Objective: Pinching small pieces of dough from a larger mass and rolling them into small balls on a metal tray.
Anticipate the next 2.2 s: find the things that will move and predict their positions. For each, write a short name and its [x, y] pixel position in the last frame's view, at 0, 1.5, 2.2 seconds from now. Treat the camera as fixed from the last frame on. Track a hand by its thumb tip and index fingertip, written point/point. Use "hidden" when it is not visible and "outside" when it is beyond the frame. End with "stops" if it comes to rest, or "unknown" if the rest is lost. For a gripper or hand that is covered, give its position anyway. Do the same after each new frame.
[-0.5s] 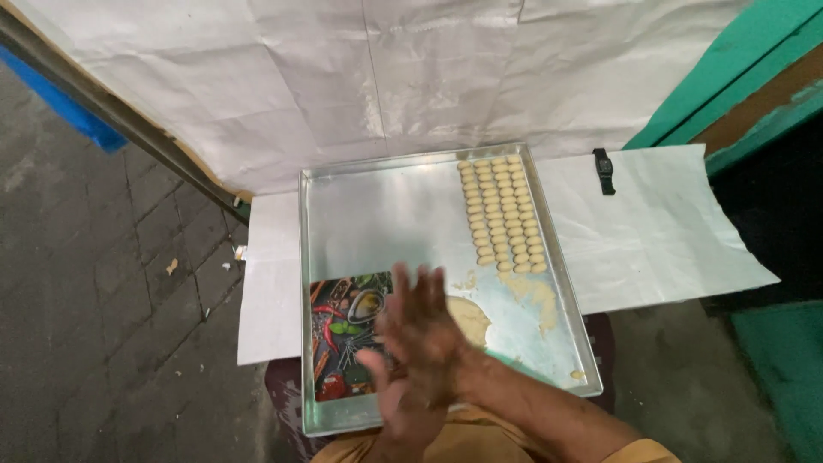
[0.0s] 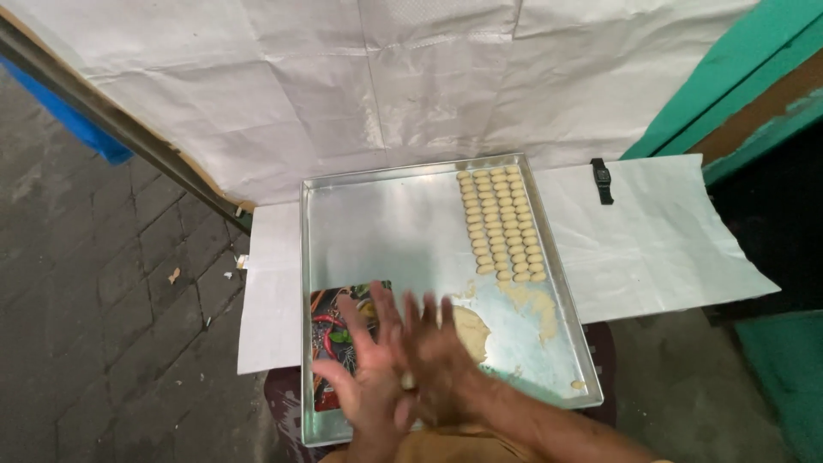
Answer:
left hand: [344, 399]/[378, 339] [354, 459]/[382, 410] [338, 425]/[356, 333]
right hand: [375, 392]/[379, 297] [364, 372]/[386, 302] [377, 385]/[383, 297]

